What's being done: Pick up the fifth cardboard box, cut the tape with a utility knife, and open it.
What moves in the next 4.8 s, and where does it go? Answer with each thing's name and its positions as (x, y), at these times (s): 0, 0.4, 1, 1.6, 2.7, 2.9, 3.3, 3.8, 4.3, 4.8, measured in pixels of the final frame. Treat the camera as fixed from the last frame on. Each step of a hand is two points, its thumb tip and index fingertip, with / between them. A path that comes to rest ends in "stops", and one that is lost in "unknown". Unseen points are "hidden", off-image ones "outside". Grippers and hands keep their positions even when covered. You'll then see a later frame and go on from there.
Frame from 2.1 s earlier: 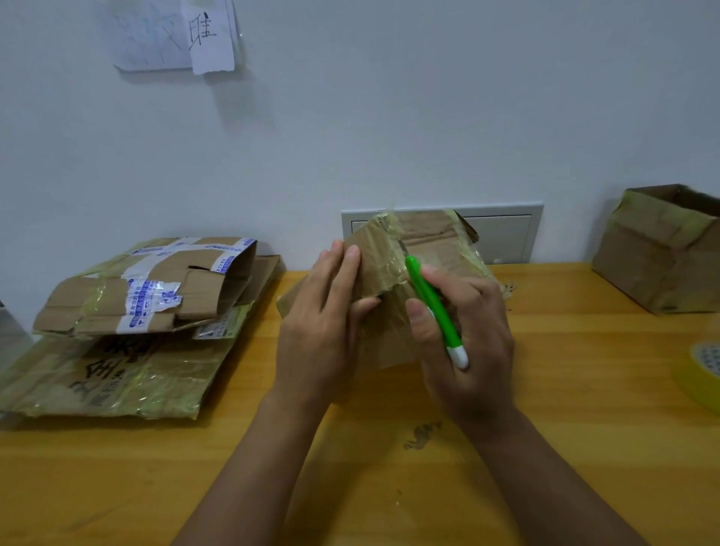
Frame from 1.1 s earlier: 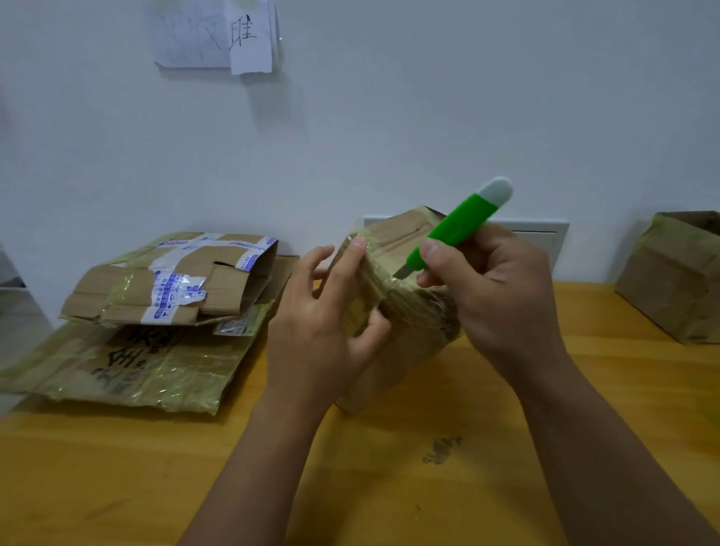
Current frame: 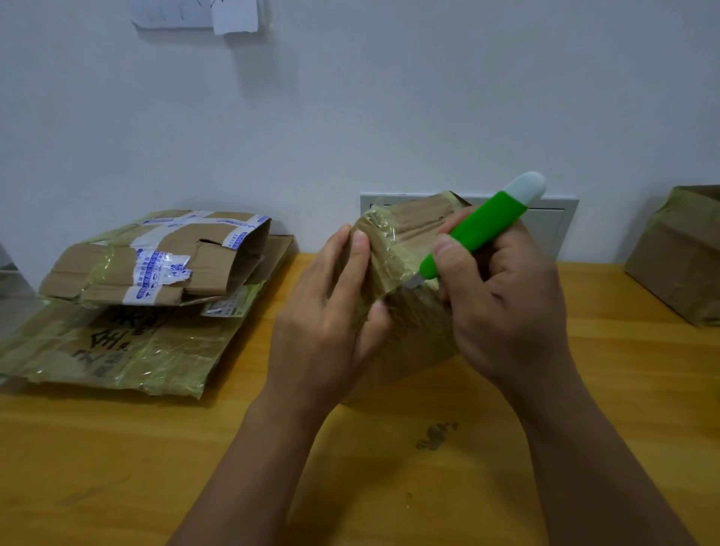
green and white utility knife: (479, 229) (455, 220) (438, 192) (426, 196) (420, 218) (444, 202) (442, 202) (428, 206) (437, 197) (451, 187)
right hand: (441, 232)/(435, 237) (424, 226)/(425, 240) (407, 207)/(409, 218) (395, 218)/(392, 224) (384, 229)/(408, 254) (407, 217)/(422, 242) (402, 206)/(413, 235) (388, 209)/(396, 240) (391, 199)/(391, 223) (407, 183)/(402, 184)

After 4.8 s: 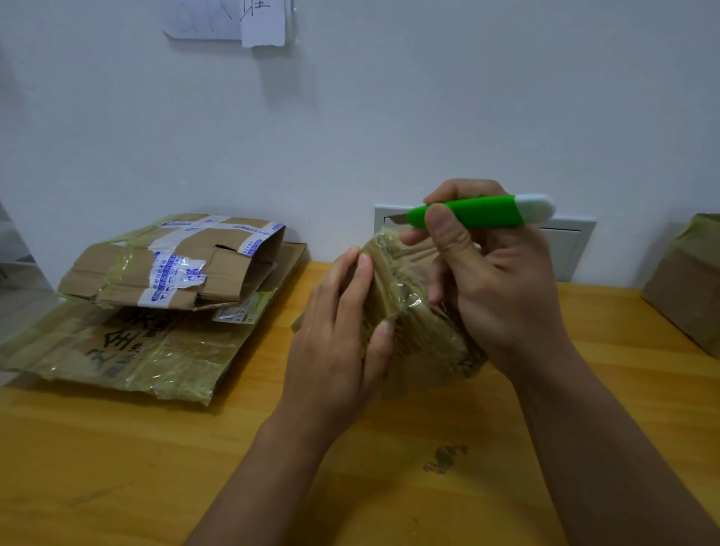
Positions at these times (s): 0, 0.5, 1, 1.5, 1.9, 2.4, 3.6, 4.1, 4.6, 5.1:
small taped brown cardboard box: (407, 310) (390, 278) (391, 271) (391, 275) (391, 273) (390, 278) (393, 283) (393, 282) (388, 278) (395, 288)
green and white utility knife: (477, 212) (452, 256) (447, 263) (441, 260) (440, 261) (431, 272) (447, 264) (446, 272) (449, 265) (435, 281)
left hand: (382, 309)/(362, 252) (342, 296)/(347, 294) (355, 307)/(360, 263) (412, 354)/(347, 272) (395, 348)/(348, 274) (396, 345)/(348, 270) (399, 354)/(355, 279) (399, 350)/(352, 279) (395, 343)/(345, 274) (406, 360)/(364, 284)
right hand: (433, 205)/(427, 205) (406, 239)/(398, 255) (412, 252)/(405, 251) (403, 247)/(402, 246) (403, 253)/(399, 246) (397, 264)/(393, 263) (408, 260)/(411, 268) (413, 264)/(411, 270) (415, 253)/(408, 257) (399, 275)/(397, 280)

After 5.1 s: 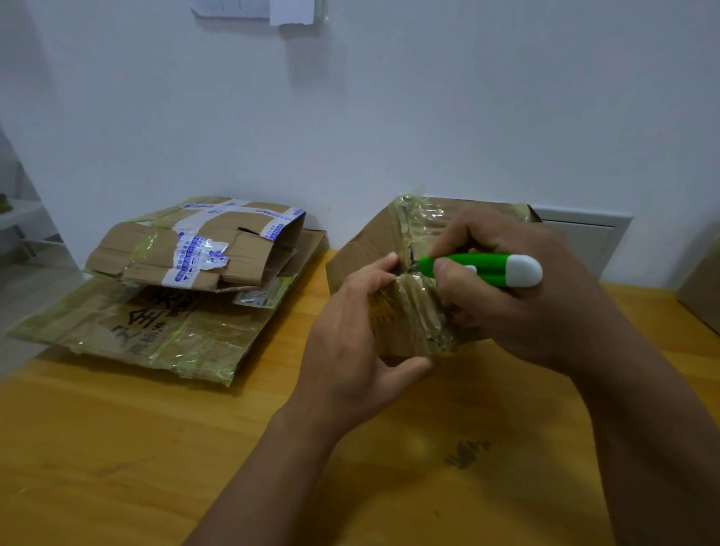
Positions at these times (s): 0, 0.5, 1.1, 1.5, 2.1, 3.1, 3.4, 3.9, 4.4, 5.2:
small taped brown cardboard box: (428, 276) (442, 280) (429, 273) (424, 270) (428, 269) (424, 266) (426, 263) (471, 287) (498, 335) (451, 336)
green and white utility knife: (477, 269) (506, 260) (489, 261) (489, 264) (483, 268) (488, 277) (520, 252) (499, 237) (561, 342) (547, 379)
left hand: (436, 351)/(396, 271) (448, 359)/(411, 272) (435, 351)/(394, 268) (433, 343)/(386, 264) (434, 344)/(386, 267) (426, 334)/(372, 262) (435, 338)/(373, 265) (483, 369)/(456, 286) (445, 295)/(385, 236) (444, 312)/(379, 178)
right hand: (438, 261)/(434, 266) (460, 256)/(460, 265) (453, 252)/(450, 260) (450, 252)/(449, 257) (446, 264)/(446, 275) (449, 277)/(446, 288) (481, 246)/(483, 251) (465, 223)/(455, 185) (544, 302)/(526, 278) (516, 340)/(501, 289)

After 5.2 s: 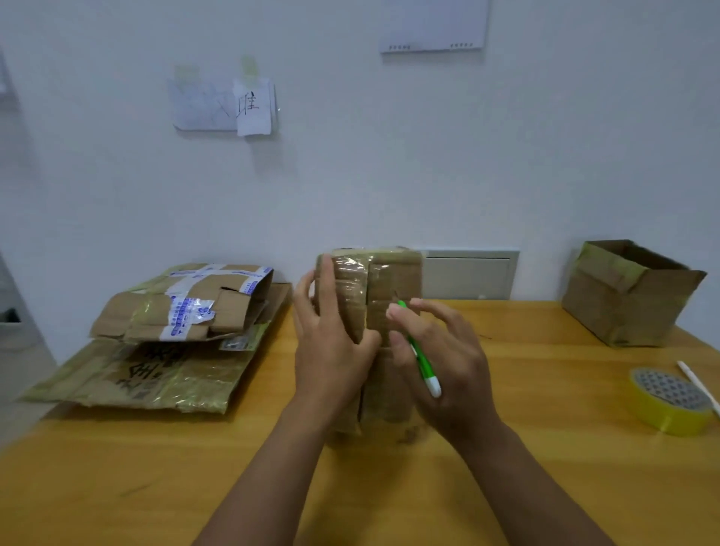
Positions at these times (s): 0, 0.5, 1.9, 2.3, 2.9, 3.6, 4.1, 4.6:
small taped brown cardboard box: (374, 338) (375, 322) (390, 317) (377, 314) (376, 321) (377, 326) (373, 300) (379, 300)
green and white utility knife: (419, 350) (399, 318) (461, 317) (433, 281) (419, 291) (420, 268) (418, 293) (413, 277)
left hand: (374, 327)/(324, 252) (358, 319)/(348, 260) (385, 318)/(360, 280) (371, 309)/(349, 276) (372, 310)/(353, 276) (352, 316)/(343, 283) (327, 306)/(325, 313) (368, 323)/(353, 289)
right hand: (400, 331)/(394, 307) (384, 301)/(379, 282) (442, 301)/(436, 287) (405, 274)/(404, 297) (399, 279)/(393, 299) (404, 256)/(392, 266) (402, 282)/(393, 276) (396, 265)/(388, 260)

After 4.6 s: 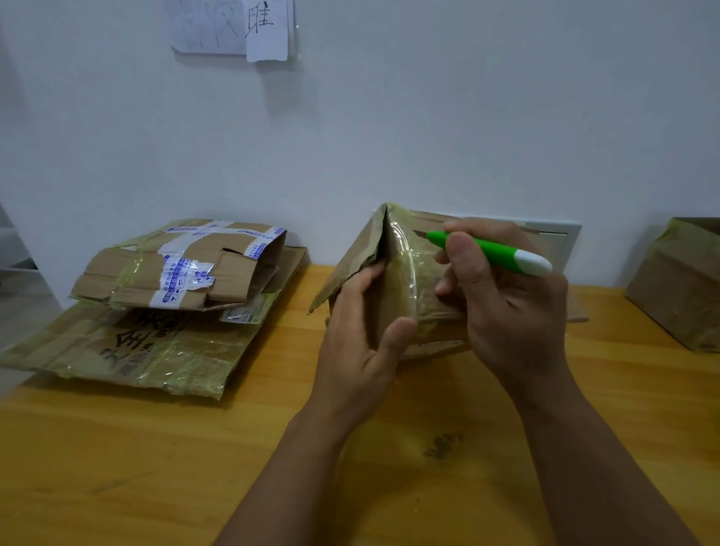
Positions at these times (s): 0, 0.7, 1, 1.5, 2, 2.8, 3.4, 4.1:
small taped brown cardboard box: (425, 281) (403, 277) (396, 278) (389, 278) (391, 281) (396, 284) (401, 283) (402, 281)
green and white utility knife: (486, 251) (490, 253) (483, 248) (466, 249) (456, 265) (450, 274) (446, 280) (488, 239)
left hand: (407, 313)/(384, 262) (436, 341)/(349, 243) (426, 322)/(356, 250) (425, 330)/(370, 251) (419, 340)/(382, 264) (414, 345)/(382, 272) (409, 342)/(377, 270) (414, 342)/(373, 287)
right hand: (461, 230)/(447, 222) (465, 248)/(448, 228) (458, 245)/(441, 224) (439, 249)/(418, 239) (436, 268)/(416, 258) (426, 275)/(415, 269) (425, 283)/(411, 279) (456, 221)/(446, 185)

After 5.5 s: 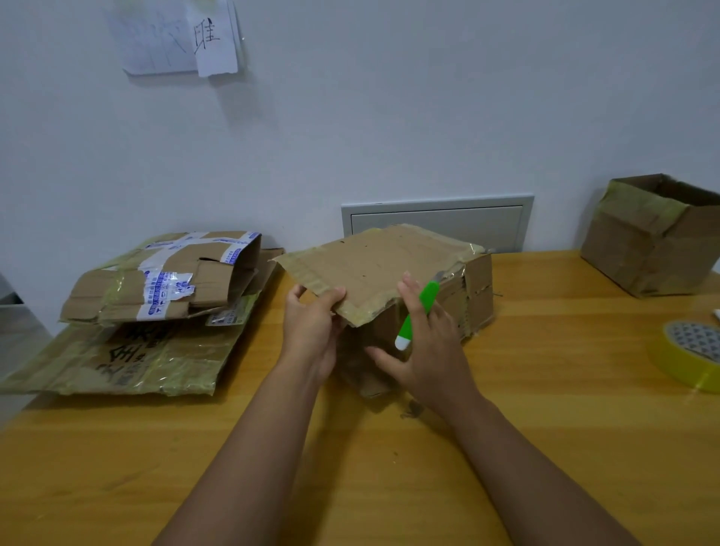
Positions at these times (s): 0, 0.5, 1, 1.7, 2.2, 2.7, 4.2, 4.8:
small taped brown cardboard box: (399, 298) (400, 292) (404, 302) (400, 301) (397, 302) (388, 301) (372, 321) (388, 349)
green and white utility knife: (417, 314) (449, 292) (473, 297) (457, 302) (450, 299) (464, 293) (421, 330) (424, 323)
left hand: (345, 289)/(316, 277) (347, 271)/(346, 262) (373, 268)/(375, 258) (398, 252)/(379, 252) (379, 298)/(380, 245) (321, 305)/(344, 249) (303, 340)/(287, 309) (371, 352)/(337, 326)
right hand: (368, 346)/(396, 281) (436, 291)/(437, 271) (428, 299)/(450, 282) (398, 312)/(455, 292) (401, 311)/(447, 287) (421, 297)/(448, 274) (399, 355)/(411, 319) (415, 334)/(420, 331)

